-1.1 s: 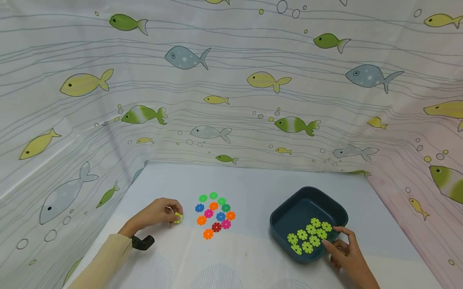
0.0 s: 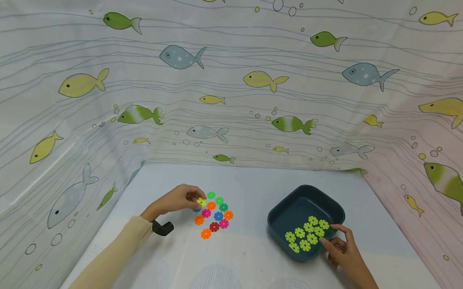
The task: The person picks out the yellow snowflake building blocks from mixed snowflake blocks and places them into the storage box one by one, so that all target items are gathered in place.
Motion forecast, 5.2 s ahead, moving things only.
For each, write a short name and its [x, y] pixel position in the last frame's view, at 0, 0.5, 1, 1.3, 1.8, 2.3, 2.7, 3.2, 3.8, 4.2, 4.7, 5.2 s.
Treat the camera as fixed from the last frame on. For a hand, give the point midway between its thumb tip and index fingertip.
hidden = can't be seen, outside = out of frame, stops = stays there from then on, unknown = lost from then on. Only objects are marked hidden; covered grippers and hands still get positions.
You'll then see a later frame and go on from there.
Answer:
yellow snowflake block: [201, 202] [215, 200] [229, 199] [238, 199] [250, 200] [263, 200] [275, 201] [291, 203] [311, 211] [317, 209] [322, 210] [317, 211]
left hand: [198, 205] [212, 202] [226, 202] [235, 202] [248, 202] [261, 203] [273, 204] [289, 206] [310, 214] [316, 211] [320, 212] [316, 212]

